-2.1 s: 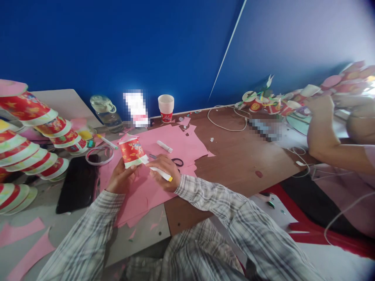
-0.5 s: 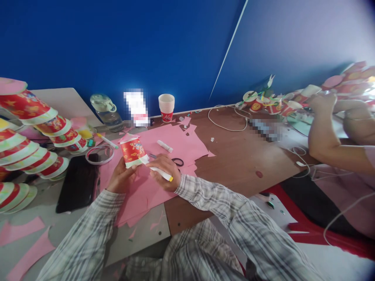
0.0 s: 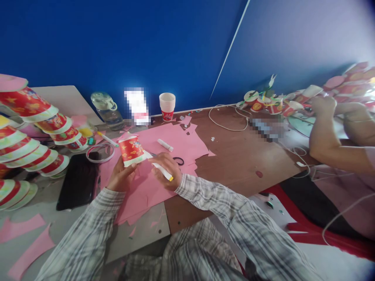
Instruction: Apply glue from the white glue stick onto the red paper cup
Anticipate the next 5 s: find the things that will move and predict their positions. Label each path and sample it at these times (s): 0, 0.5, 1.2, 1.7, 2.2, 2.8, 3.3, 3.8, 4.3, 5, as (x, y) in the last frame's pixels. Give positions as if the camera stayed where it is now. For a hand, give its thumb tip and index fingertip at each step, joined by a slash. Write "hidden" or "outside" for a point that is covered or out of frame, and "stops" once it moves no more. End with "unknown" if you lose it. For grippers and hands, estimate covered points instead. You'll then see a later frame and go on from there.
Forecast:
white pen-shaped stick with yellow end: (160, 167) (157, 168) (158, 173) stops
right hand: (154, 170)/(149, 160) (150, 173)/(147, 159) (149, 177)/(145, 165) stops

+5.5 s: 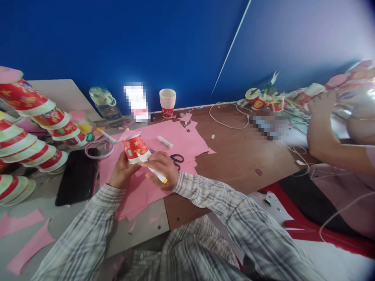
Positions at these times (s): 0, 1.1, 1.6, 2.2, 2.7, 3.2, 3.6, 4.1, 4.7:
red patterned paper cup with pink paper base: (135, 148) (135, 147) (133, 146) (134, 146) (137, 147) (128, 142) (132, 143) stops
white pen-shaped stick with yellow end: (155, 172) (156, 173) (159, 166) (157, 170) (158, 163) (163, 160) (158, 167) stops
left hand: (142, 163)/(137, 149) (141, 162)/(136, 149) (141, 162)/(136, 148) (140, 162)/(136, 148) (140, 163)/(137, 147) (125, 157)/(134, 148) (123, 157)/(133, 146) (122, 155)/(132, 147) (125, 157)/(134, 149)
right hand: (147, 174)/(142, 163) (148, 174)/(143, 164) (152, 169)/(148, 156) (149, 173)/(144, 160) (150, 168)/(147, 154) (157, 164)/(154, 151) (150, 174)/(147, 157) (152, 171)/(148, 159) (150, 171)/(146, 162)

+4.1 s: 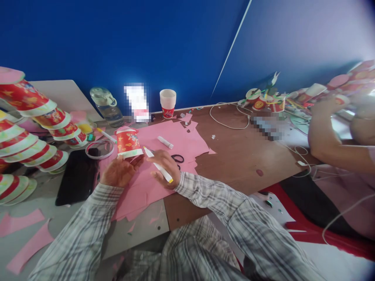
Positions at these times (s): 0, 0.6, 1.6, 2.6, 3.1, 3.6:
left hand: (121, 155)/(132, 147) (125, 157)/(134, 149) (125, 157)/(132, 146) (128, 158)/(134, 151) (127, 157)/(133, 148) (126, 156)/(132, 147)
right hand: (152, 172)/(148, 159) (150, 172)/(145, 163) (149, 174)/(144, 166) (149, 174)/(144, 167) (148, 174)/(145, 159) (150, 171)/(146, 157)

